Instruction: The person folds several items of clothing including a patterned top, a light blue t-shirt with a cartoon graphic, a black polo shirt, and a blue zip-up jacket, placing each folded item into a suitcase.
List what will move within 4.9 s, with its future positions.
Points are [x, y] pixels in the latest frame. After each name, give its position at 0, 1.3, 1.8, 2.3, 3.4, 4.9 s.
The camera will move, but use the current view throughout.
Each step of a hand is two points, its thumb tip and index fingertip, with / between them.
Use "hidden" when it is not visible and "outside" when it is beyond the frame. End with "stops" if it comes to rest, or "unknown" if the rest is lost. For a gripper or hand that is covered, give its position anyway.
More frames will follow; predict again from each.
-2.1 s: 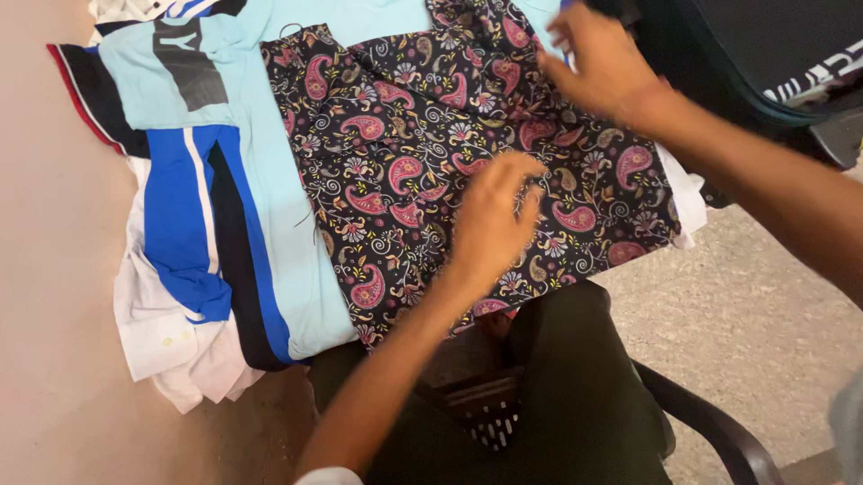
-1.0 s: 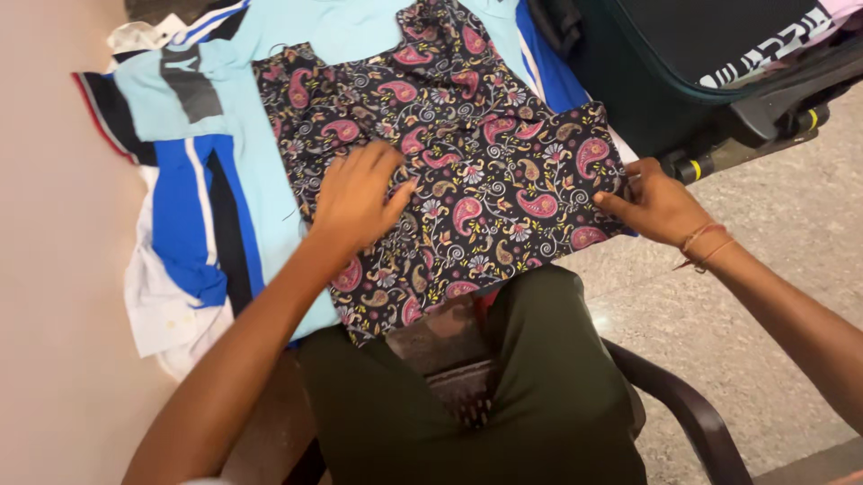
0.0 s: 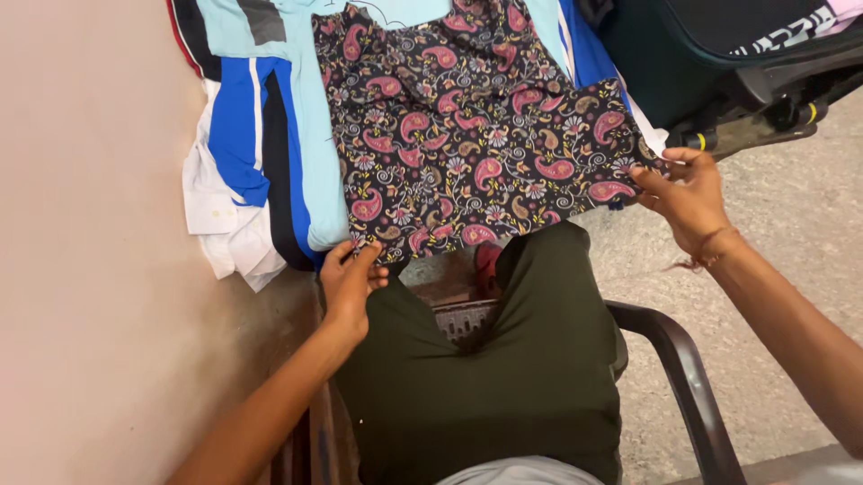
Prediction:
black paisley patterned top: [475, 137] [457, 122] [490, 126] [505, 147] [467, 139] [446, 113]
left hand: [376, 247]/[364, 241] [354, 135]/[351, 148] [395, 48]/[374, 33] [474, 77]/[465, 48] [418, 53]/[428, 49] [361, 57]/[370, 72]
right hand: [641, 174]/[665, 158] [416, 234]/[396, 210] [474, 216]/[482, 203] [526, 244]/[533, 228] [529, 275]/[514, 242] [463, 48]/outside

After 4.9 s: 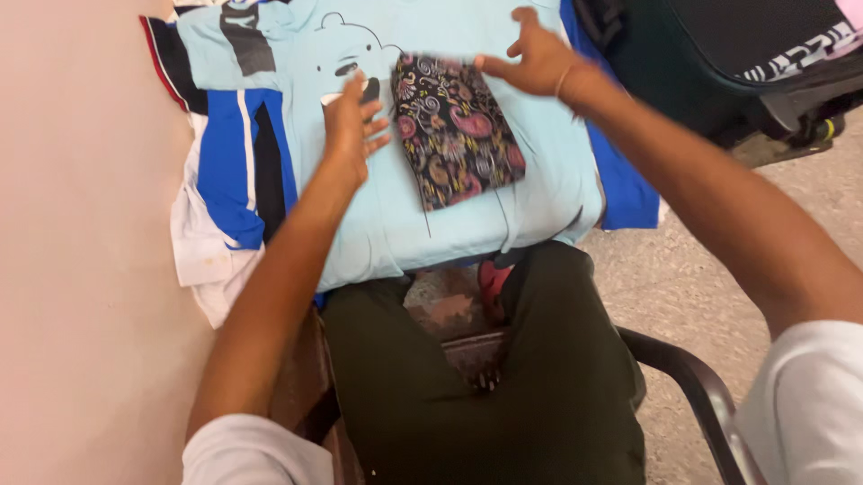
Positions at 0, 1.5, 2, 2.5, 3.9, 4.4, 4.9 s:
light blue cartoon bear t-shirt: [398, 168] [398, 168] [398, 168] [398, 168] [430, 126] [432, 133] [432, 150]
left hand: [366, 80]/[374, 93] [406, 210]/[388, 177] [402, 203]/[383, 171] [364, 231]/[364, 222] [337, 281]/[326, 287] [329, 287]/[319, 296] [320, 301]/[293, 293]

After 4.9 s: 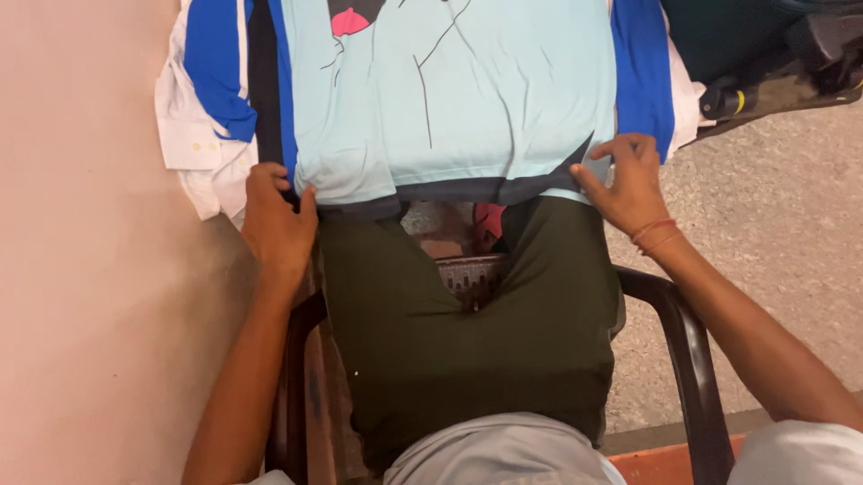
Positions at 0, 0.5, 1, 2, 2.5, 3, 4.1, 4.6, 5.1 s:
light blue cartoon bear t-shirt: [452, 61] [453, 77] [445, 54] [451, 56] [451, 74] [453, 76] [452, 106] [438, 100] [438, 118]
left hand: [315, 187]/[288, 170] [319, 187]/[316, 185] [357, 211]/[323, 199] [316, 250]/[318, 230] [322, 207]/[301, 203] [310, 236]/[307, 230] [327, 258]/[324, 253] [541, 289]/[567, 257] [583, 294]/[593, 283]
right hand: [576, 168]/[601, 158] [571, 174]/[586, 179] [584, 183]/[598, 177] [623, 196]/[633, 185] [608, 206]/[610, 195] [634, 216]/[643, 220] [599, 236]/[609, 223] outside unknown

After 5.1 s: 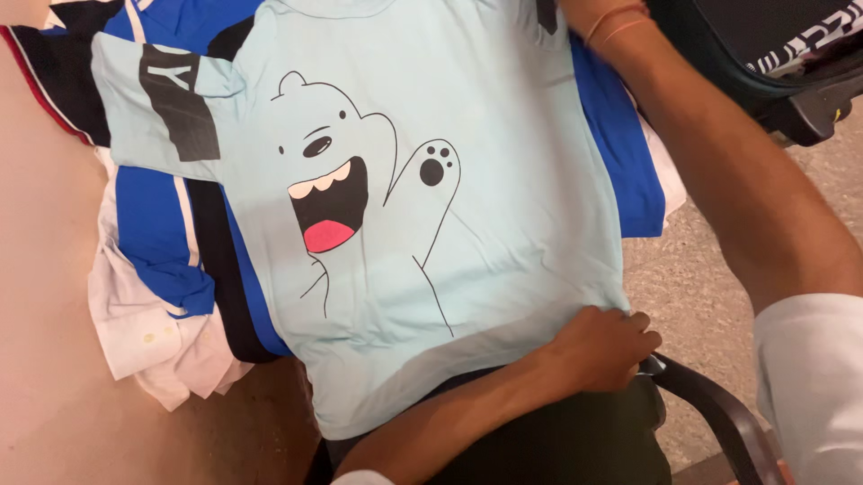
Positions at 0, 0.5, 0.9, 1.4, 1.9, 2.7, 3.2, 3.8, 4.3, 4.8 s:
light blue cartoon bear t-shirt: [425, 195] [410, 199] [430, 189] [407, 192] [400, 195] [399, 192] [392, 192] [397, 199] [390, 199] [394, 205]
left hand: [634, 366]/[641, 349] [616, 408]/[614, 393] [596, 370]/[579, 377] [546, 345]/[517, 315] [560, 351]/[548, 346] [559, 355]/[544, 337] [570, 364]/[563, 348] [538, 363]/[528, 348] [541, 367]/[534, 339] [573, 368]/[563, 367]

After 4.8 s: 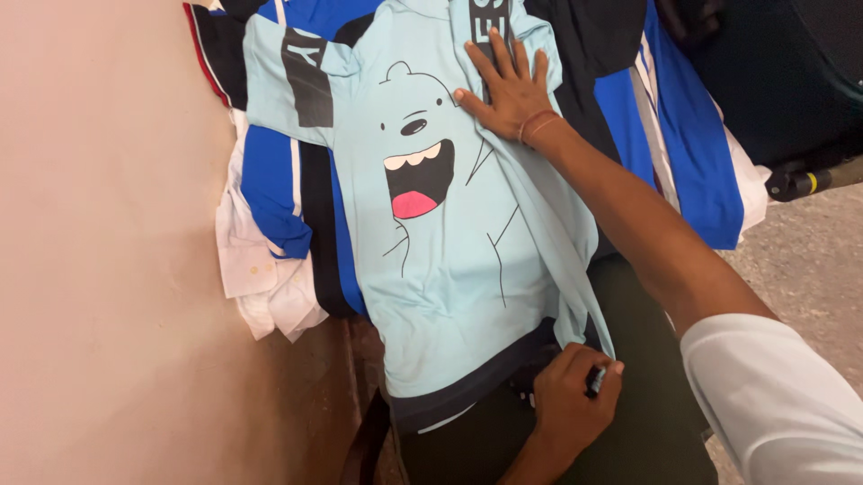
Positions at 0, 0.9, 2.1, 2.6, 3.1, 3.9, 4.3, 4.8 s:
light blue cartoon bear t-shirt: [458, 195] [477, 163] [507, 167] [523, 154] [519, 157] [512, 164] [517, 147] [497, 130]
left hand: [614, 363]/[604, 362] [432, 351]/[411, 345] [491, 365]/[486, 351] [506, 367]/[497, 353] [497, 367]/[485, 345] [521, 380]/[511, 356] [445, 180]/[438, 169] [412, 33]/[413, 18]
right hand: [458, 97]/[472, 46] [284, 137]/[281, 94] [535, 11]/outside outside outside outside outside [532, 14]/outside

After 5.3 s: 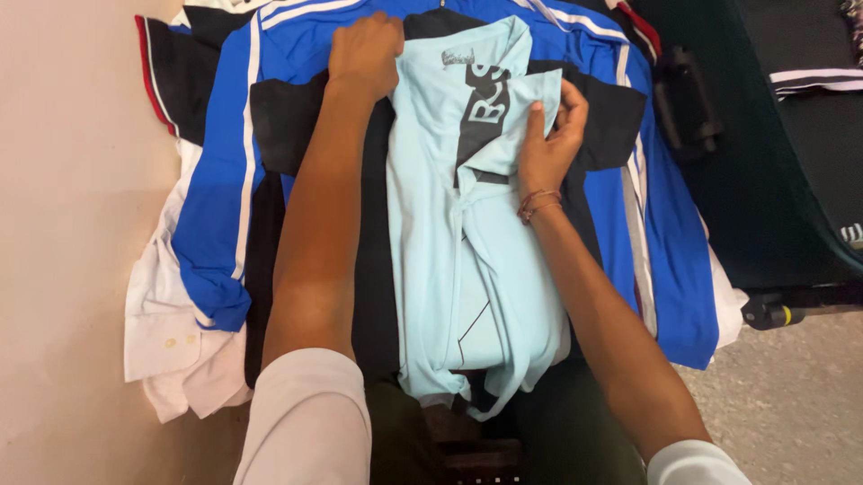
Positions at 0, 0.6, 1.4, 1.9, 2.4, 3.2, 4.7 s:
light blue cartoon bear t-shirt: [472, 209] [473, 220] [459, 251] [473, 237] [471, 256] [480, 284] [482, 310]
left hand: [385, 58]/[396, 50] [464, 232]/[439, 183] [461, 439]/[446, 380] [464, 393]/[430, 366] [445, 385]/[434, 390] [495, 481]/[496, 475] [465, 436]/[475, 410]
right hand: [538, 106]/[558, 86] [549, 107]/[552, 86] [389, 107]/[387, 79] [475, 310]/[503, 260] [487, 352]/[503, 340] [463, 381]/[468, 347] [544, 407]/[525, 374]

